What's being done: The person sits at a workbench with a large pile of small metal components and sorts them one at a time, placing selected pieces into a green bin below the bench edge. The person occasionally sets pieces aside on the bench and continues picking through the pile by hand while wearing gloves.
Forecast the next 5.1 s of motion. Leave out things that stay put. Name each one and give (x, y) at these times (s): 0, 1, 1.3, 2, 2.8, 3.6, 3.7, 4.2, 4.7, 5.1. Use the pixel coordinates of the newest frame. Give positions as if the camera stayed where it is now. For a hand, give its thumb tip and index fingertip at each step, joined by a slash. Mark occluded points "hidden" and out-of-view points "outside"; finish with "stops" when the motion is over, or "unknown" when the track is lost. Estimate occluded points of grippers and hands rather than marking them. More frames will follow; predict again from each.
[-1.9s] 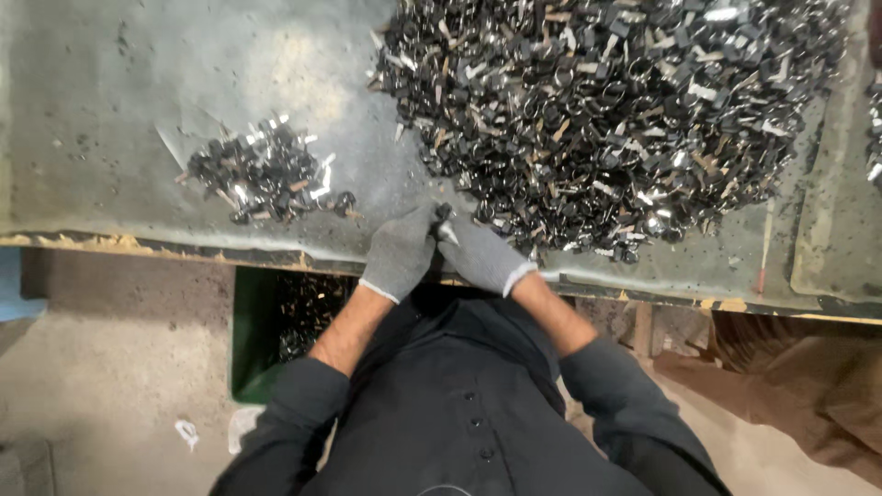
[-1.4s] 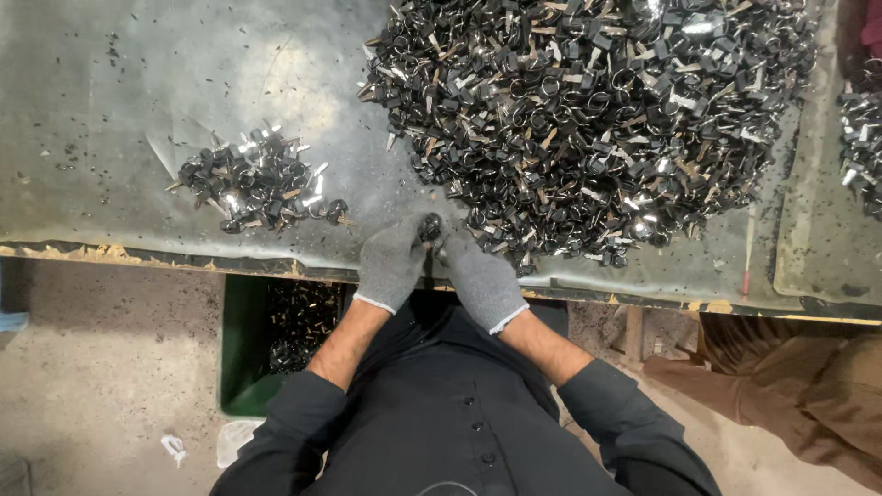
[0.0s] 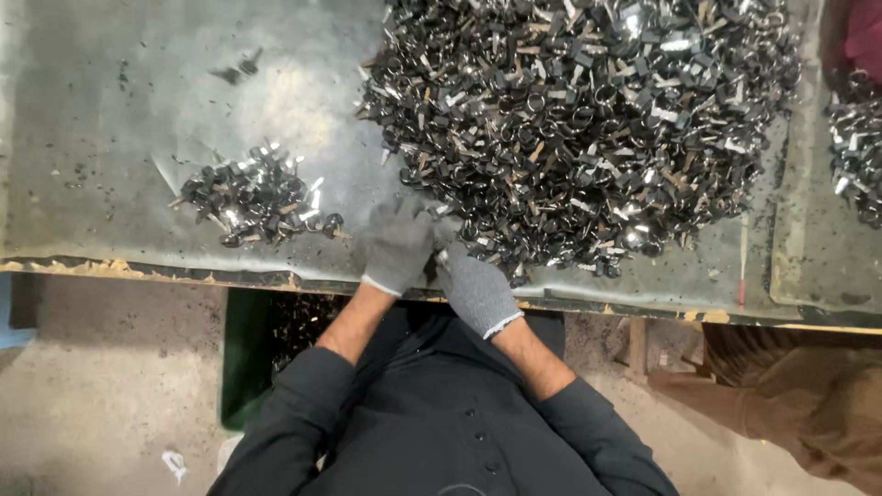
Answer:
small metal trimming blade: (442, 256) (434, 249) (437, 252) (436, 250) (427, 276) hidden hidden hidden hidden hidden
pair of black-headed keys on a ring: (441, 220) (429, 239) (430, 239) (419, 237) hidden hidden hidden hidden hidden hidden
pair of black-headed keys on a ring: hidden hidden hidden hidden (425, 243) (428, 234) (425, 232) (427, 231) (421, 234) (421, 222)
left hand: (437, 213)/(434, 204) (417, 249)/(419, 238) (419, 248)/(421, 239) (423, 250)/(423, 239) (430, 232)/(427, 214) (412, 239)/(430, 217) (413, 237)/(433, 218) (411, 242)/(420, 226) (412, 245)/(425, 216) (412, 247)/(425, 229)
right hand: (434, 264)/(448, 245) (419, 264)/(425, 248) (423, 263)/(440, 240) (435, 250)/(446, 237) (421, 284)/(429, 261) (439, 259)/(441, 245) (434, 256)/(435, 245) (431, 253)/(434, 243) (435, 255)/(442, 236) (430, 252)/(431, 218)

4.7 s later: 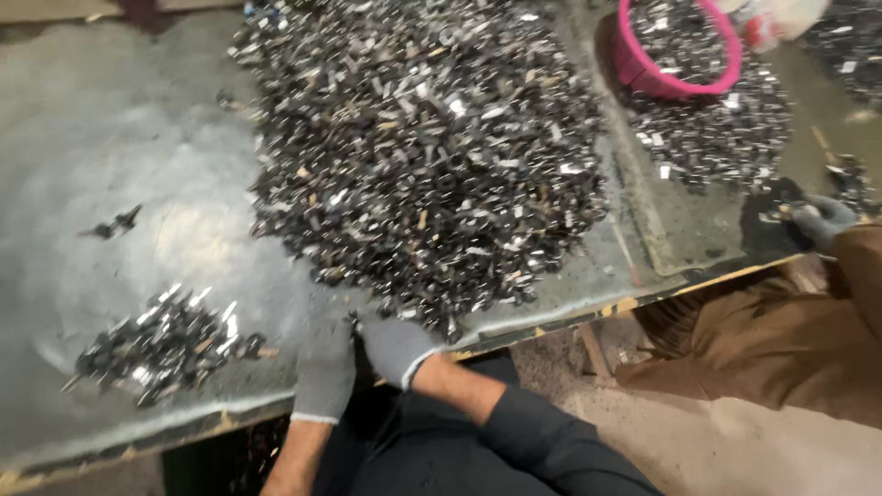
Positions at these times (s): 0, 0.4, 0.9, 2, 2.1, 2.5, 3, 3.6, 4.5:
small metal trimming blade: hidden hidden hidden (394, 358) (402, 370) (410, 365) (400, 324) (411, 344) (411, 327)
small heap of black-headed keys: (160, 347) (160, 347) (160, 347) (98, 330) (103, 323) (99, 329) (113, 294) (108, 308) (108, 308)
left hand: (347, 337)/(350, 305) (346, 339)/(354, 317) (361, 341)/(353, 343) (189, 289)/(162, 268) (203, 303)/(186, 280) (215, 321)/(183, 302) (178, 285)/(35, 302) (393, 316)/(381, 296) (382, 318)/(372, 314)
right hand: (373, 338)/(374, 317) (366, 337)/(357, 304) (383, 347)/(365, 307) (395, 369)/(389, 334) (402, 381)/(403, 346) (407, 378)/(393, 341) (395, 338)/(403, 311) (406, 358)/(414, 337) (417, 337)/(422, 326)

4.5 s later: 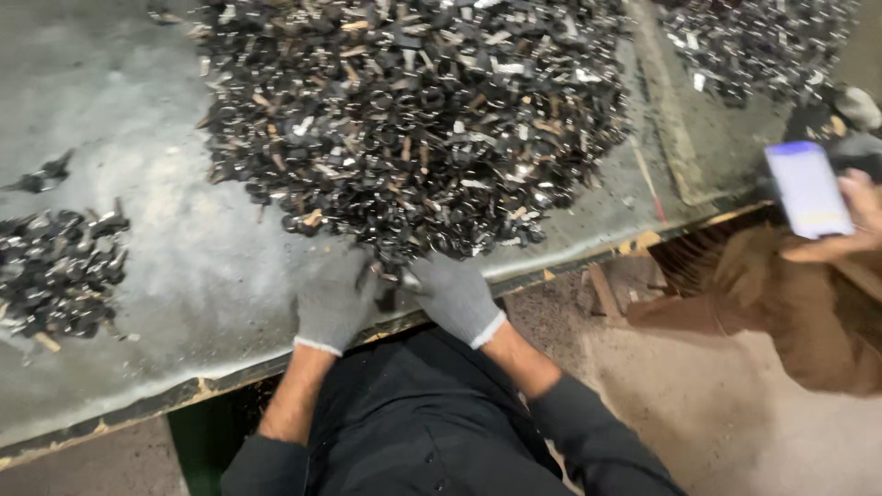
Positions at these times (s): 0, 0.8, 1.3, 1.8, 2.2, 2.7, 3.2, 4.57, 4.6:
small metal trimming blade: (408, 278) (397, 310) (407, 318) (385, 290) (392, 300) (379, 305) (373, 301) (368, 301) (369, 293)
left hand: (374, 270)/(363, 266) (375, 323)/(372, 306) (378, 350)/(380, 335) (348, 304)/(356, 274) (361, 300)/(349, 278) (356, 308)/(353, 296) (359, 311)/(356, 301) (351, 310)/(350, 290) (352, 309)/(348, 292)
right hand: (415, 288)/(420, 277) (395, 321)/(385, 291) (388, 351)/(381, 317) (379, 308)/(387, 280) (391, 311)/(403, 294) (385, 315)/(394, 300) (394, 310)/(394, 293) (370, 318)/(379, 292) (365, 319)/(373, 299)

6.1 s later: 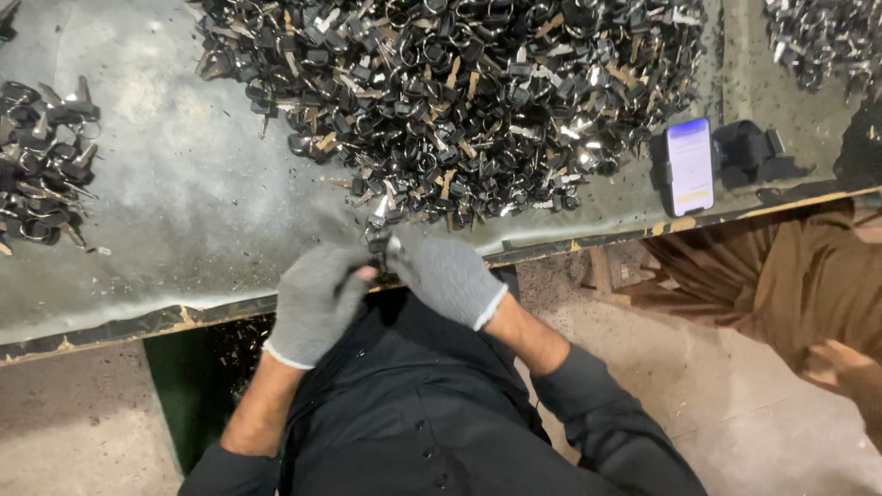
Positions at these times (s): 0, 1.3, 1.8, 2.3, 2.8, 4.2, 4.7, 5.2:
small metal trimming blade: (394, 245) (389, 243) (385, 245) (403, 232) (379, 243) (363, 249) (362, 240) (377, 248)
pair of black-headed keys on a ring: (378, 237) (374, 231) (380, 229) (374, 227) (371, 230) (366, 223) (365, 217) (366, 224)
left hand: (372, 271)/(363, 259) (365, 250)/(358, 233) (365, 255)/(362, 236) (363, 248)/(359, 235) (358, 253)/(356, 245) (346, 261)/(358, 233) (347, 254)/(356, 228) (344, 251)/(342, 241)
right hand: (397, 264)/(409, 255) (383, 260)/(384, 246) (402, 255)/(409, 243) (404, 247)/(418, 232) (393, 247)/(399, 234) (383, 272)/(378, 244) (378, 252)/(382, 224) (395, 256)/(403, 246)

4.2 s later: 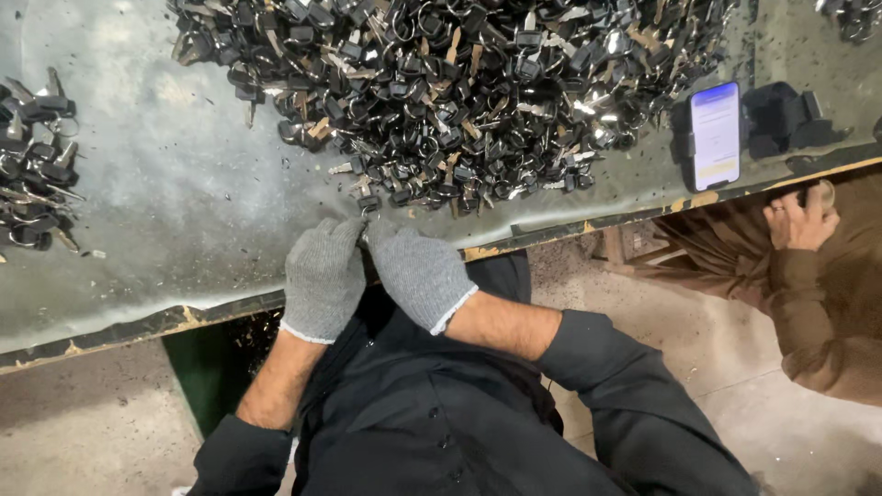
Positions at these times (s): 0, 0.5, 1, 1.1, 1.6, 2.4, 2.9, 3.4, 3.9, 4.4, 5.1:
small metal trimming blade: (367, 234) (365, 225) (381, 233) (371, 238) (356, 232) (350, 223) (337, 228) (339, 221) (350, 218) (346, 238) (374, 231)
pair of black-headed keys on a ring: (368, 208) (367, 202) (368, 209) (357, 215) (358, 204) (338, 209) (327, 209) (326, 207) (333, 206) (342, 213) (351, 219)
left hand: (350, 248)/(361, 219) (350, 242)/(358, 214) (347, 239)/(345, 228) (338, 239)/(341, 216) (340, 247)/(351, 214) (338, 247)/(333, 217) (328, 250)/(321, 230) (331, 244)/(323, 228) (334, 243)/(329, 237) (338, 251)/(331, 254) (347, 253)/(348, 232)
right hand: (388, 257)/(382, 228) (383, 238)/(385, 208) (400, 241)/(407, 230) (395, 243)/(397, 232) (377, 232)/(384, 189) (370, 243)/(370, 201) (342, 242)/(358, 218) (359, 232)/(358, 204) (354, 240)/(353, 200) (364, 250)/(371, 239) (381, 249)/(376, 199)

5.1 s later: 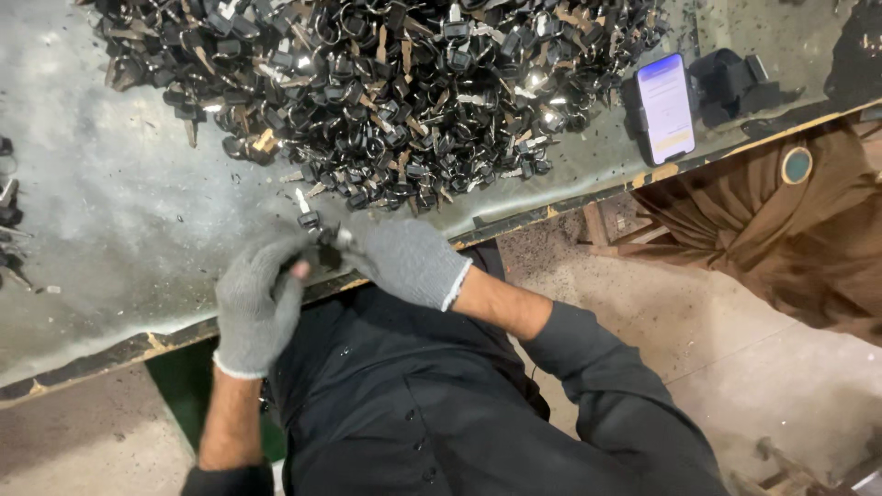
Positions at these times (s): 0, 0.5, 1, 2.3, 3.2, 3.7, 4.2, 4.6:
small metal trimming blade: (343, 238) (337, 231) (340, 228) (351, 232) (370, 227) (351, 221) (359, 257) (360, 229)
pair of black-headed keys on a ring: hidden hidden hidden hidden (343, 219) (327, 202) hidden hidden
left hand: (312, 263)/(309, 242) (307, 241)/(306, 213) (319, 244)/(322, 223) (321, 243)/(309, 223) (343, 233)/(342, 208) (325, 240)/(323, 224) (319, 240)/(340, 209) (314, 242)/(321, 215)
right hand: (352, 256)/(342, 207) (352, 250)/(360, 229) (348, 245)/(358, 219) (355, 246)/(355, 213) (378, 244)/(391, 234) (374, 232)/(372, 196) (371, 270)/(377, 252) (385, 258)/(369, 248)

